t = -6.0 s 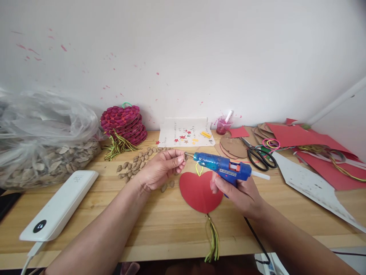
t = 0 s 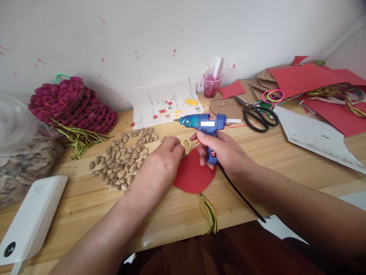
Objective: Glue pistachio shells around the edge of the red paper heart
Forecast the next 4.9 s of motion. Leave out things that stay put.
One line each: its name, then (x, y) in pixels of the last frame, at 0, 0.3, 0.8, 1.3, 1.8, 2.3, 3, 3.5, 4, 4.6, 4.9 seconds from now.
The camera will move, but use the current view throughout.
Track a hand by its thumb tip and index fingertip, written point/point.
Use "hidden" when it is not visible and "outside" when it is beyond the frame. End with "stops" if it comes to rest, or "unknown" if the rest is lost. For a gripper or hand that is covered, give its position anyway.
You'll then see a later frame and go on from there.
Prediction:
blue hot glue gun: (206, 124) (206, 124) (205, 124) (204, 125) (205, 124) (205, 124) (205, 125) (204, 125) (208, 123) (214, 116) (216, 114)
left hand: (178, 155)/(185, 157) (180, 156)/(184, 159) (178, 156)/(184, 159) (178, 156)/(184, 160) (175, 152)/(182, 154) (181, 153)/(184, 157) (182, 153)/(184, 158) (181, 153)/(183, 158) (180, 151)/(183, 154) (97, 136)/(111, 129) (101, 140)/(113, 131)
right hand: (195, 132)/(195, 141) (194, 133)/(197, 143) (194, 132)/(196, 142) (195, 133)/(195, 143) (195, 132)/(194, 142) (194, 132)/(193, 141) (192, 133)/(192, 141) (191, 133)/(192, 139) (196, 128)/(195, 137) (202, 121)/(199, 132) (204, 119)/(201, 129)

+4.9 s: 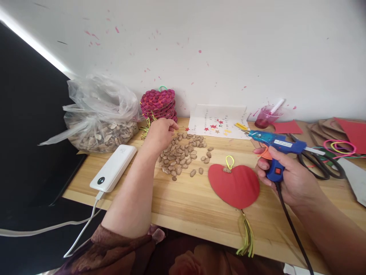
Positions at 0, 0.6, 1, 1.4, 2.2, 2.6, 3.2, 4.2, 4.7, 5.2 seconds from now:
left hand: (170, 133)/(178, 130) (171, 130)/(178, 131) (169, 129)/(176, 126) (166, 128)/(173, 126) (170, 141)/(174, 138) (179, 138)/(181, 138) (183, 138)/(192, 139) (176, 124)/(180, 123) (160, 139)/(165, 139) (168, 141)/(172, 139)

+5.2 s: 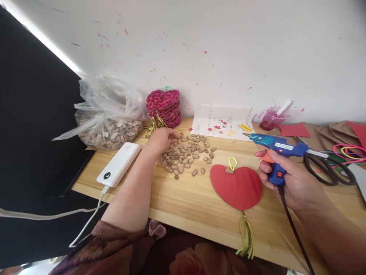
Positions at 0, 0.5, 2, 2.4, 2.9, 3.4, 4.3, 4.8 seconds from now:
left hand: (171, 141)/(176, 138) (172, 140)/(174, 139) (161, 138)/(161, 141) (160, 144)/(162, 143) (163, 147)/(163, 145) (166, 144)/(168, 144) (165, 147)/(166, 146) (161, 134)/(174, 133)

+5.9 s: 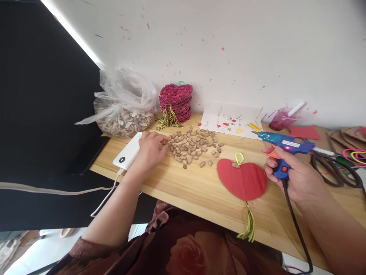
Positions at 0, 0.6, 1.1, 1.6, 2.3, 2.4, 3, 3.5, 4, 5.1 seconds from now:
blue hot glue gun: (287, 144) (287, 144) (287, 144) (288, 144) (301, 144) (306, 144) (290, 148) (284, 149) (287, 149) (301, 161)
pistachio shell: hidden (164, 149) (164, 150) (167, 150) (220, 149) (246, 146) (268, 156) (264, 162) (266, 161) (245, 125)
left hand: (165, 145)/(169, 141) (160, 147)/(164, 145) (159, 146)/(163, 145) (163, 148)/(163, 150) (223, 154)/(215, 149) (251, 152)/(240, 145) (271, 159)/(262, 157) (267, 166)/(260, 164) (268, 165)/(261, 164) (249, 128)/(237, 133)
right hand: (272, 146)/(266, 152) (273, 146)/(265, 151) (273, 147)/(264, 152) (274, 146)/(267, 151) (286, 145)/(272, 151) (291, 145)/(274, 151) (264, 158)/(261, 154) (257, 166)/(259, 158) (261, 164)/(262, 158) (289, 165)/(276, 178)

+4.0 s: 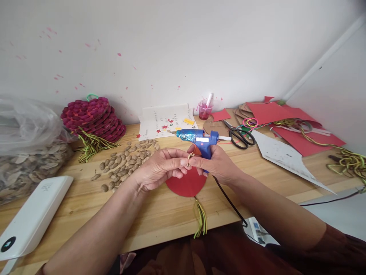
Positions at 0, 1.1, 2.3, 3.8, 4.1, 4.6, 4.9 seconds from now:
blue hot glue gun: (201, 140) (207, 148) (206, 149) (211, 146) stops
pistachio shell: (190, 157) (159, 131) (161, 132) (164, 136) (166, 139) stops
left hand: (190, 162)/(189, 160) (160, 134)/(158, 140) (161, 135)/(157, 142) (164, 137)/(160, 145) (166, 140)/(165, 141) stops
right hand: (185, 163)/(189, 153) (199, 157)/(199, 170) (197, 161)/(199, 171) (203, 155)/(205, 171) (203, 155)/(202, 167) stops

